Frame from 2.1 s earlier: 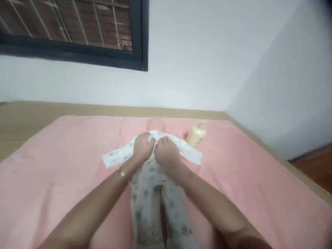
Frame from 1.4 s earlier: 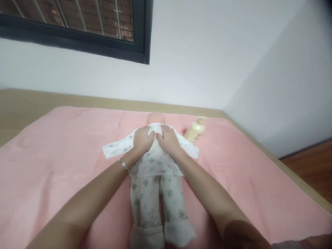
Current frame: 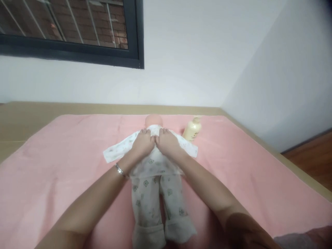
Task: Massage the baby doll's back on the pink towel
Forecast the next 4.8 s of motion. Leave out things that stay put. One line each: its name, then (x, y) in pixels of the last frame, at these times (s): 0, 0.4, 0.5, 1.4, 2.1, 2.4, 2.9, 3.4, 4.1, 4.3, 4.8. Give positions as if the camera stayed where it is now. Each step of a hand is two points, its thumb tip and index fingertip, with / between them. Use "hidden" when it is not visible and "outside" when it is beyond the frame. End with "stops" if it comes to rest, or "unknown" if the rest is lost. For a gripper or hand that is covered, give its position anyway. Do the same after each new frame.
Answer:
left hand: (152, 136)/(150, 134) (154, 137)/(152, 131) (155, 139)/(155, 133) (151, 142)/(153, 141) (149, 133)/(151, 134) (148, 133)/(150, 131) (149, 134)/(151, 131) (152, 138)/(154, 133) (148, 133)/(149, 134) stops
right hand: (155, 136)/(159, 130) (159, 132)/(160, 130) (160, 131)/(161, 130) (160, 130)/(159, 130) (156, 133)/(156, 128) (156, 132)/(159, 126) (156, 132)/(159, 127) (156, 133)/(158, 127) (155, 135)/(157, 127) stops

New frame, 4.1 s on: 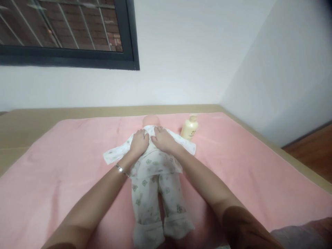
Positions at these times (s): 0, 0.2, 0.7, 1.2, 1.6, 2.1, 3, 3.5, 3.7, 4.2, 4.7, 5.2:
right hand: (153, 136)/(155, 127) (153, 136)/(155, 127) (152, 136)/(155, 128) (154, 137)/(157, 127) (154, 137)/(157, 127) (154, 136)/(155, 128) (152, 136)/(154, 129) (151, 137)/(146, 130) (151, 135)/(148, 129) (151, 136)/(148, 129) (151, 136)/(146, 131) (148, 139)/(145, 130)

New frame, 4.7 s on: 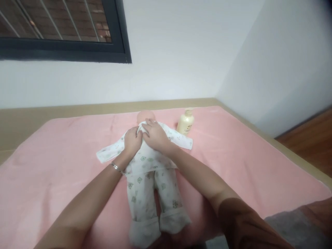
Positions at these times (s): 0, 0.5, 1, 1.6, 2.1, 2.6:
right hand: (145, 133)/(141, 128) (143, 136)/(140, 128) (188, 106)/(185, 93) (179, 103)/(180, 102) (181, 105)/(178, 108) (182, 108)/(180, 109)

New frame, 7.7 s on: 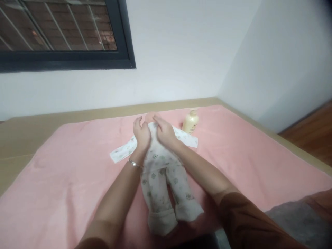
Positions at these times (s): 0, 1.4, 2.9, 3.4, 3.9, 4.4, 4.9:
right hand: (158, 127)/(151, 117) (150, 141)/(146, 132) (155, 131)/(156, 123) (153, 134)/(148, 128) (149, 144)/(147, 132) (158, 128)/(158, 121) (157, 131)/(157, 125)

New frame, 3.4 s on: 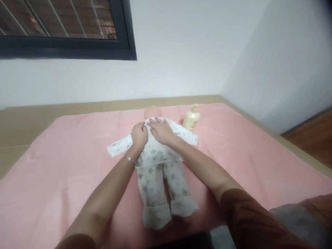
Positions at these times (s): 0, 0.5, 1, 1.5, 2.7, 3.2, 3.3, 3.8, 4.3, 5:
left hand: (143, 126)/(146, 124) (143, 126)/(146, 124) (155, 130)/(153, 122) (151, 126)/(149, 121) (149, 124)/(149, 127) (152, 129)/(151, 132) (151, 127)/(151, 129) (151, 126)/(150, 126) (154, 128)/(151, 127) (155, 130)/(154, 127)
right hand: (151, 129)/(147, 123) (147, 139)/(145, 127) (157, 124)/(157, 116) (155, 127)/(156, 120) (154, 133)/(156, 124) (157, 125)/(160, 125) (157, 128)/(158, 129) (157, 125)/(159, 122) (157, 124)/(160, 123) (159, 124)/(160, 126)

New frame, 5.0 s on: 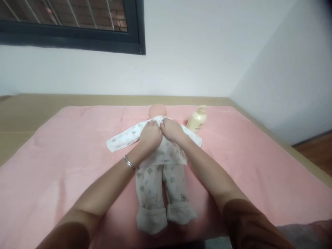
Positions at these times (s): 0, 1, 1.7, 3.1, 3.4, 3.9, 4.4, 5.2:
right hand: (163, 123)/(163, 125) (159, 126)/(161, 122) (160, 123)/(161, 118) (158, 123)/(164, 115) (159, 124)/(163, 117) (161, 124)/(164, 121) (157, 129)/(157, 124) (163, 122)/(162, 122)

